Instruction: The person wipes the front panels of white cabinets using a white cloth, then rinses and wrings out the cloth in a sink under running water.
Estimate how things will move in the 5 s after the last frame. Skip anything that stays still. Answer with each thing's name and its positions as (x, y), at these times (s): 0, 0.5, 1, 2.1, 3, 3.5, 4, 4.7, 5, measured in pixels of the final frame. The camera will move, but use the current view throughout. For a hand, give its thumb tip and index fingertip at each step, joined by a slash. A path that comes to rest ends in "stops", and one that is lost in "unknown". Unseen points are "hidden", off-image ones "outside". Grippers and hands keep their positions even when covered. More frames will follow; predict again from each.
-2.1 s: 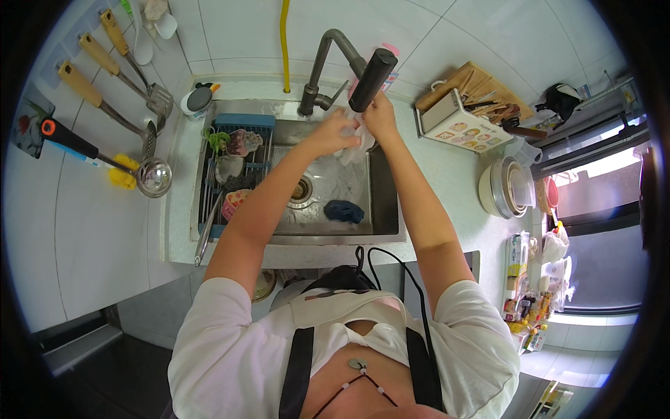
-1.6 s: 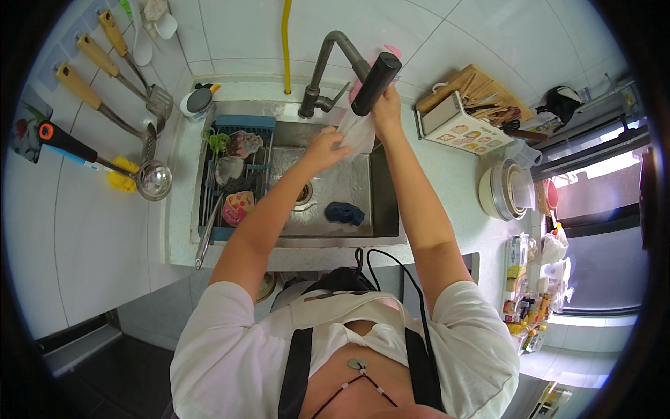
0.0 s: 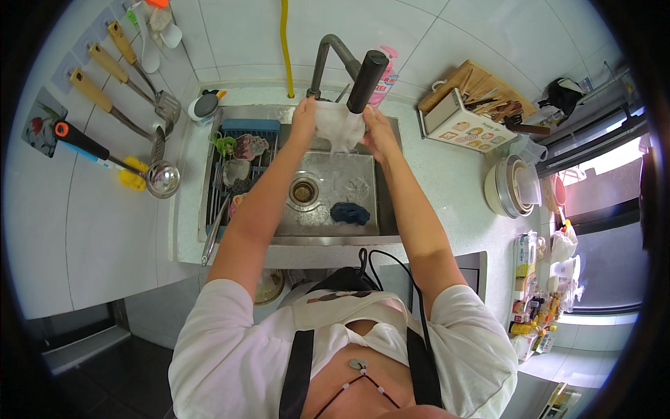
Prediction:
white cloth: (339, 126) (344, 125) (348, 129) (339, 135) (339, 133) (352, 128) (344, 135) (338, 145) (339, 140)
left hand: (311, 99)/(316, 107) (333, 105)/(340, 109) (340, 110)/(345, 123) (315, 127)/(317, 133) (318, 114)/(325, 119) (353, 125)/(348, 130) (329, 125)/(332, 132) (320, 124)/(320, 131) (316, 128)/(316, 138)
right hand: (364, 109)/(356, 109) (345, 124)/(347, 120) (354, 114)/(356, 120) (352, 112)/(354, 102) (352, 123)/(353, 124) (357, 123)/(361, 128) (355, 119)/(358, 124) (352, 135)/(352, 129) (359, 126)/(356, 128)

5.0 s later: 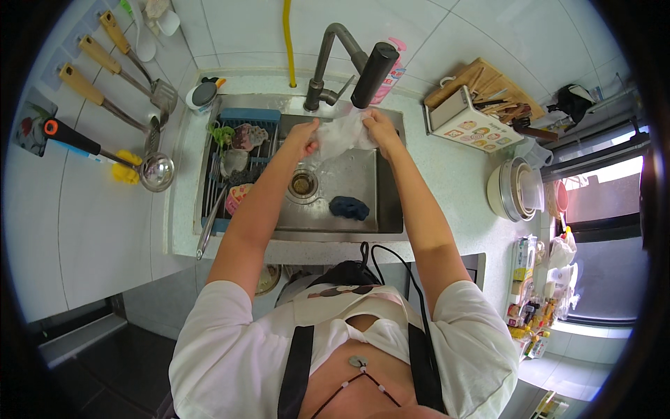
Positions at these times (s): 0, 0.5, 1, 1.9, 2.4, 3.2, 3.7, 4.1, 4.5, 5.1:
white cloth: (342, 133) (330, 143) (341, 134) (345, 136) (341, 130) (357, 120) (346, 132) (354, 125) (338, 124) (335, 139)
left hand: (318, 120)/(318, 129) (336, 125)/(340, 127) (322, 117)/(322, 120) (329, 110)/(331, 109) (322, 116)/(337, 123) (349, 113)/(353, 120) (329, 106)/(335, 116) (336, 128)/(327, 116) (327, 111)/(343, 116) (331, 119)/(340, 124)
right hand: (363, 119)/(361, 121) (346, 148)/(343, 126) (349, 127)/(349, 130) (358, 146)/(358, 128) (352, 117)/(351, 111) (364, 111)/(366, 114) (365, 110)/(370, 114) (369, 117)/(370, 101) (345, 137)/(342, 113) (353, 135)/(344, 134)

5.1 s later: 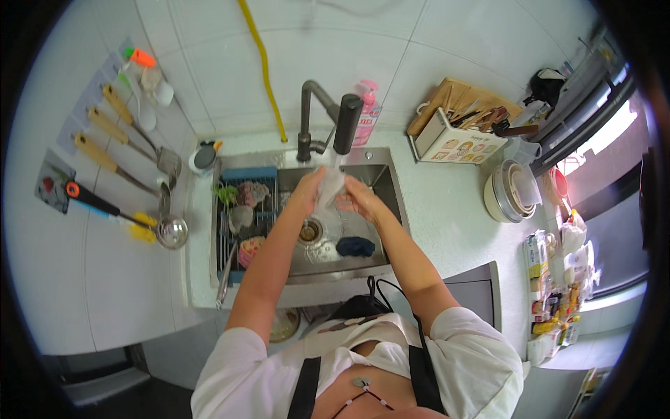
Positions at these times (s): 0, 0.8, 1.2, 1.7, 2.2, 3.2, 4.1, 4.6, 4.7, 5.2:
white cloth: (330, 185) (334, 173) (323, 165) (339, 179) (341, 173) (331, 195) (326, 177) (341, 179) (332, 180) (353, 175)
left hand: (323, 167)/(332, 170) (322, 175)/(330, 172) (307, 171)/(317, 173) (336, 162)/(342, 167) (324, 175)/(321, 173) (307, 172)/(326, 175) (318, 169)/(331, 167) (328, 171)/(330, 170) (316, 168)/(325, 167) (295, 187)/(309, 185)
right hand: (345, 179)/(337, 179) (342, 156)/(344, 157) (317, 170)/(324, 172) (344, 157)/(347, 157) (348, 162)/(347, 155) (342, 179)/(341, 182) (324, 173)/(327, 163) (346, 159)/(345, 160) (337, 169)/(337, 167) (346, 169)/(344, 171)

